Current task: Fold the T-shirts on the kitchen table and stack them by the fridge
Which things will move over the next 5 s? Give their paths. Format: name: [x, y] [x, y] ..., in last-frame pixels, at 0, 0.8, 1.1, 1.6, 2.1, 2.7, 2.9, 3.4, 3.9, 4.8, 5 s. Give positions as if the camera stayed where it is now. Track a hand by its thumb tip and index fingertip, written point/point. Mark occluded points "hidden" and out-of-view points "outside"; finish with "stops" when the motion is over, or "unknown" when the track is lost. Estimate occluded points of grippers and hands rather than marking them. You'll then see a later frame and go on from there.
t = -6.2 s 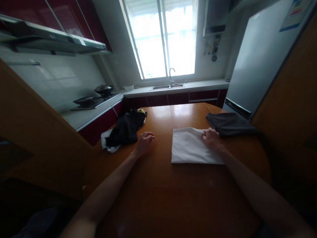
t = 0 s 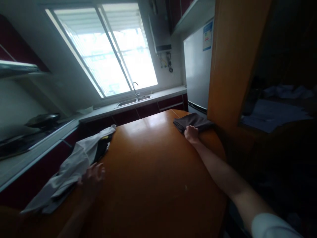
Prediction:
dark gray printed T-shirt: [194, 122] [152, 183] [152, 184] [152, 185] [153, 185] [153, 185] [153, 185] [153, 185] [134, 185] [133, 191] [130, 194]
left hand: [105, 171]/[107, 162] [130, 172]/[131, 162] [129, 173]/[130, 163] [129, 176]/[134, 175] [128, 181]/[133, 179] [135, 188]/[141, 177] [134, 188]/[138, 184] [131, 188]/[140, 179] [102, 175]/[109, 166] [94, 183]/[89, 184] [89, 183]/[86, 182]
right hand: [187, 130]/[185, 131] [163, 156]/[162, 155] [162, 154]/[159, 157] [166, 156]/[164, 155] [170, 155]/[166, 154] [168, 159]/[162, 154] [168, 158]/[163, 155] [170, 158]/[167, 157] [151, 162]/[153, 160] [157, 165]/[156, 163] [152, 166]/[152, 165]

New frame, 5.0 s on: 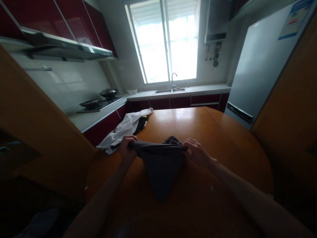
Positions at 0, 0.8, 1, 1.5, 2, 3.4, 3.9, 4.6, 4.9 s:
dark gray printed T-shirt: [162, 165] [165, 169] [163, 170] [153, 139] [160, 157] [109, 66] [112, 74] [116, 86] [129, 123]
left hand: [137, 144]/[136, 142] [164, 168]/[171, 147] [175, 171]/[177, 152] [141, 128]/[142, 124] [156, 150]/[158, 141] [89, 37]/[84, 34] unknown
right hand: [183, 151]/[183, 150] [181, 152]/[181, 153] [179, 159]/[178, 158] [176, 151]/[175, 145] [173, 149]/[176, 134] [176, 158]/[175, 160] stops

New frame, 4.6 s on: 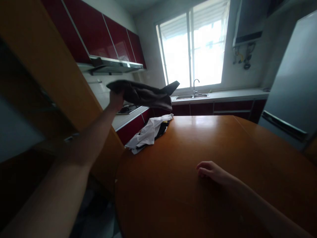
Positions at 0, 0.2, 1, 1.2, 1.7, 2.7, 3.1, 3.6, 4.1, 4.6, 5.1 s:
dark gray printed T-shirt: [145, 95] [153, 127] [148, 131] [148, 131] [148, 131] [148, 131] [148, 131] [152, 127] [152, 127] [165, 138] [172, 141]
left hand: [122, 79]/[121, 77] [135, 145]/[136, 137] [201, 157]/[199, 148] [201, 159]/[200, 151] [201, 159]/[201, 151] [202, 161]/[201, 153] [170, 133]/[169, 127] [147, 133]/[147, 131] [147, 136]/[146, 134] [197, 149]/[200, 145] [171, 140]/[174, 139]
right hand: [197, 170]/[197, 171] [197, 169]/[197, 172] [208, 155]/[210, 147] [205, 158]/[208, 150] stops

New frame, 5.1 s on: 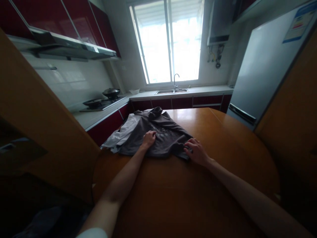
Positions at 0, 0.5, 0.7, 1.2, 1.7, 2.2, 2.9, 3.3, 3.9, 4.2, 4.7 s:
dark gray printed T-shirt: [158, 134] [171, 134] [181, 132] [187, 131] [189, 135] [188, 134] [186, 143] [185, 143] [183, 144] [184, 159] [179, 158]
left hand: [155, 135]/[158, 133] [153, 134]/[155, 133] [155, 135]/[157, 133] [173, 142]/[170, 146] [179, 145]/[184, 144] [156, 135]/[156, 135] [178, 144]/[181, 141] [169, 140]/[169, 137] [163, 150]/[163, 149] [169, 168]/[162, 167] [135, 150]/[134, 152]
right hand: [185, 149]/[184, 147] [212, 146]/[208, 147] [224, 139]/[218, 138] [189, 146]/[188, 144] [213, 138]/[215, 138] [192, 156]/[190, 152] [224, 137]/[220, 136] [194, 150]/[195, 146] [193, 148]/[193, 142] stops

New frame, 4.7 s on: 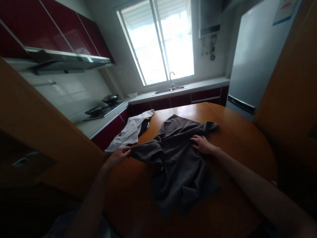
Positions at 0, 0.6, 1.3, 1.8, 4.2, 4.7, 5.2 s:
dark gray printed T-shirt: [178, 155] [174, 157] [187, 162] [187, 160] [185, 158] [182, 148] [183, 153]
left hand: [135, 151]/[134, 154] [130, 154]/[131, 152] [137, 159]/[135, 156] [133, 173]/[135, 165] [171, 120]/[169, 120] [158, 111]/[157, 108] unknown
right hand: [193, 146]/[189, 140] [206, 164]/[209, 166] [251, 145]/[247, 141] [224, 165]/[219, 161] [205, 118]/[206, 118] [210, 107]/[209, 107] [207, 106]/[205, 104]

